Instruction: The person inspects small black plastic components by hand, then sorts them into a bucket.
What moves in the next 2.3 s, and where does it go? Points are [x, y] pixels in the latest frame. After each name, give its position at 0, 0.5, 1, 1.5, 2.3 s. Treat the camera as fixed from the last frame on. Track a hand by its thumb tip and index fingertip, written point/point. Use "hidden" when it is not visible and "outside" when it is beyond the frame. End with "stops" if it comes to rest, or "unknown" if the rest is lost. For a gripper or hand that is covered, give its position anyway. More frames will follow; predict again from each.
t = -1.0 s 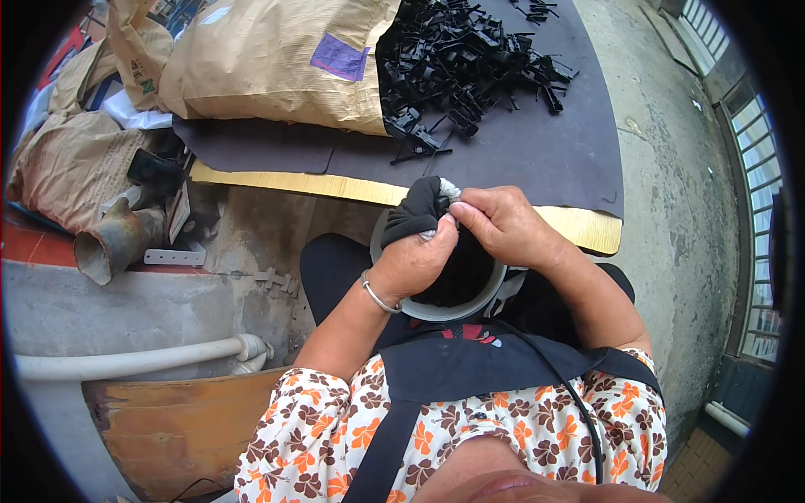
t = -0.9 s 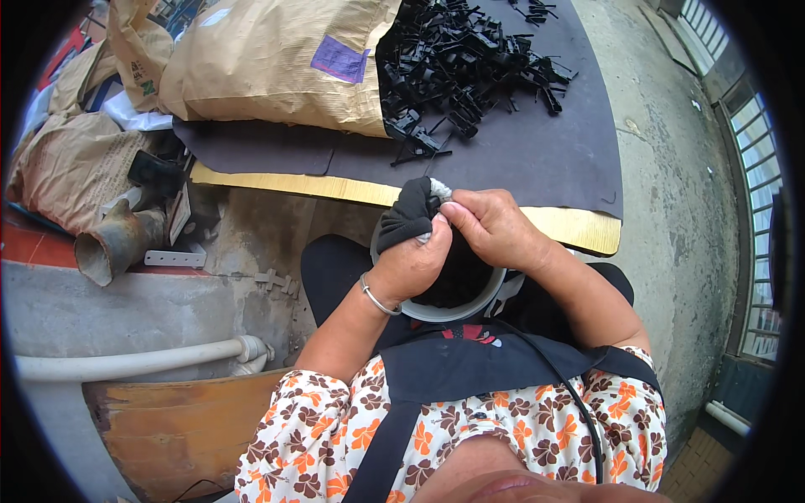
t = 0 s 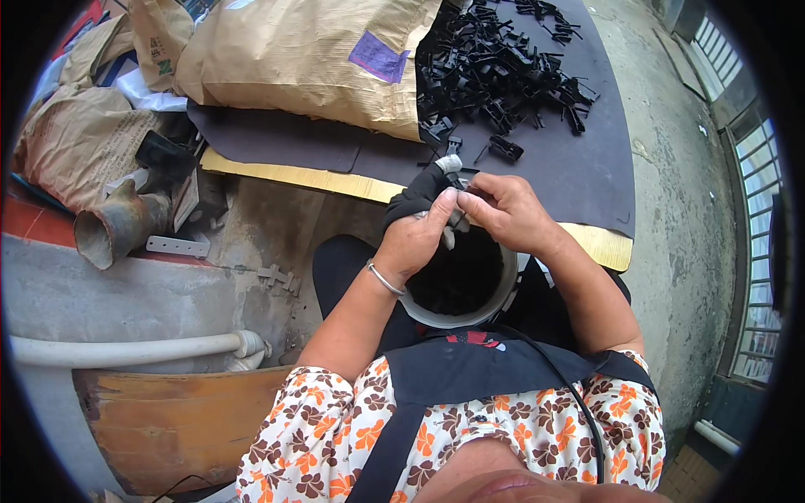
small black plastic component: [458, 185] [468, 203] [460, 204] [472, 207] [464, 213]
left hand: [452, 191]/[452, 169] [466, 224]/[475, 196] [460, 217]/[462, 184] [453, 213]/[449, 182] [453, 218]/[464, 201]
right hand: [462, 199]/[477, 201] [460, 206]/[480, 200] [464, 210]/[475, 219] [471, 211]/[473, 207] [465, 215]/[481, 226]

